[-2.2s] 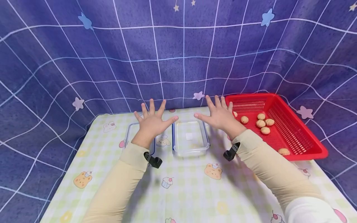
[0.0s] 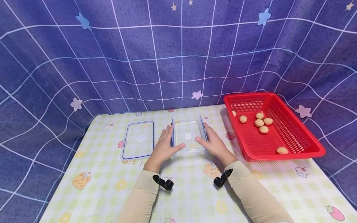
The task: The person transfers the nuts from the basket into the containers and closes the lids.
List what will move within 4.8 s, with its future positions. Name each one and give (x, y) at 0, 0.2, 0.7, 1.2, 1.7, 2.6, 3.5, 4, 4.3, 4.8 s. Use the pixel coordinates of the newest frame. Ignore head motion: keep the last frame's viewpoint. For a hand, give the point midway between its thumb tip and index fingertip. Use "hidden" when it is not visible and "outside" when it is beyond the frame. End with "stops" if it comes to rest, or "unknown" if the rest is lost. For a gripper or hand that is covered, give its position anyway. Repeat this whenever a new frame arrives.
right hand: (196, 130) (196, 130) (193, 130) (193, 130) (193, 129) (197, 109) (228, 82) (236, 87) (235, 92) (233, 101)

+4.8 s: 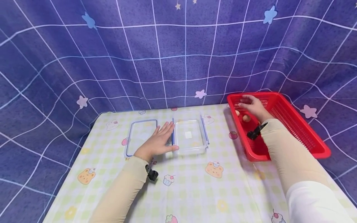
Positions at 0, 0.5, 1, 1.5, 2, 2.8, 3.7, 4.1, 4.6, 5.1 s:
tan walnut: (238, 113) (238, 113) (238, 113) (237, 112) (238, 113) (238, 108) (238, 100) (235, 98) (230, 97) (224, 97)
right hand: (237, 100) (235, 107) (233, 110) (232, 112) (231, 114) (233, 110) (233, 101) (231, 98) (226, 97) (220, 98)

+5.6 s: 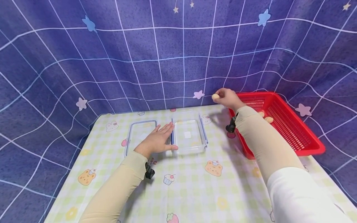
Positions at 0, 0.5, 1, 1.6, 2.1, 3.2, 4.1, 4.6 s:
tan walnut: (215, 97) (210, 97) (205, 99) (199, 102) (193, 104) (183, 112) (179, 117) (178, 118)
right hand: (212, 98) (206, 99) (202, 100) (195, 103) (190, 105) (179, 113) (174, 119) (173, 118)

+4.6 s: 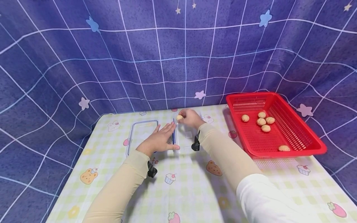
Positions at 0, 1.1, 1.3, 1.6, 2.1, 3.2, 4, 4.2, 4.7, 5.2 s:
tan walnut: (180, 118) (180, 115) (180, 115) (180, 116) (180, 117) (179, 117) (180, 121) (179, 122) (180, 124) (179, 126)
right hand: (175, 118) (175, 117) (175, 117) (175, 117) (176, 118) (175, 118) (176, 123) (175, 124) (175, 125) (176, 128)

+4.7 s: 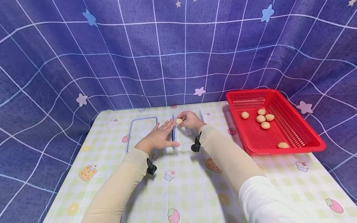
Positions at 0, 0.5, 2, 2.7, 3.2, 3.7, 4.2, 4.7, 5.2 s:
right hand: (175, 122) (175, 125) (175, 126) (174, 126) (175, 119) (181, 106) (194, 92) (206, 82) (221, 77)

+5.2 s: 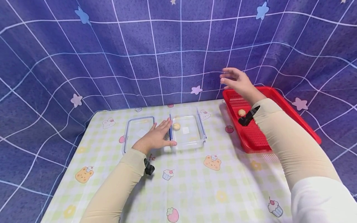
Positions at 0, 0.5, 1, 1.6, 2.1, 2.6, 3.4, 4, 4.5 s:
right hand: (218, 75) (229, 78) (237, 83) (239, 90) (239, 95) (239, 99) (238, 107) (238, 111) (237, 115)

